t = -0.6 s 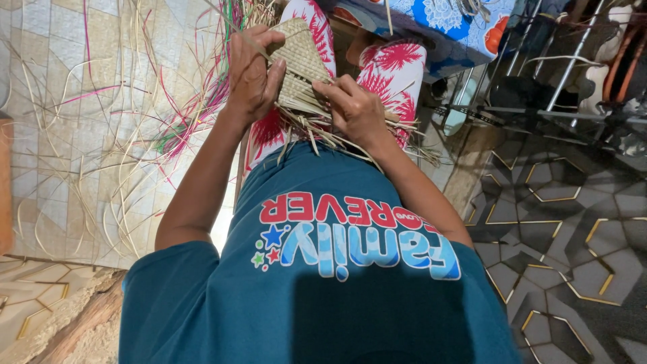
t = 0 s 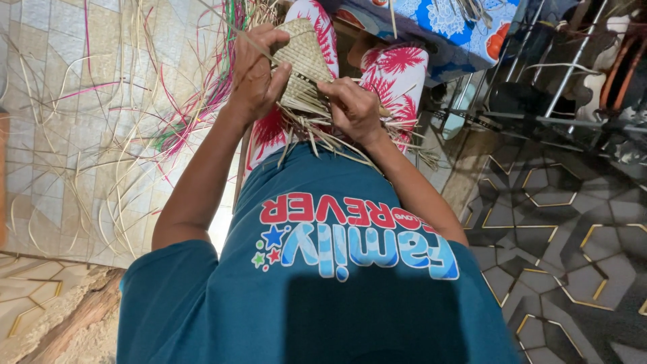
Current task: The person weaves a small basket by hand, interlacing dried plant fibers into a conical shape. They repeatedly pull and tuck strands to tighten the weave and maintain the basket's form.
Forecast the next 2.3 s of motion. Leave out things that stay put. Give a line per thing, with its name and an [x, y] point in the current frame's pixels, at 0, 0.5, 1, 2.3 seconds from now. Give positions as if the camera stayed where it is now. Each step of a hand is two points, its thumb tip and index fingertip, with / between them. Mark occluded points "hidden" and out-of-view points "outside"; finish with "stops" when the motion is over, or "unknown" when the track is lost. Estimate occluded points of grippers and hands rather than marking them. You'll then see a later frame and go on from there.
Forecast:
conical woven straw basket: [302, 73] [304, 72] [288, 62] [287, 59]
long dried fiber strand: [235, 27] [191, 20] hidden hidden
left hand: [287, 64]/[285, 42] [281, 58]/[287, 41] outside [270, 70]/[272, 73]
right hand: [337, 95]/[320, 86] [324, 91]/[318, 90] [315, 86]/[310, 76] [317, 80]/[312, 78]

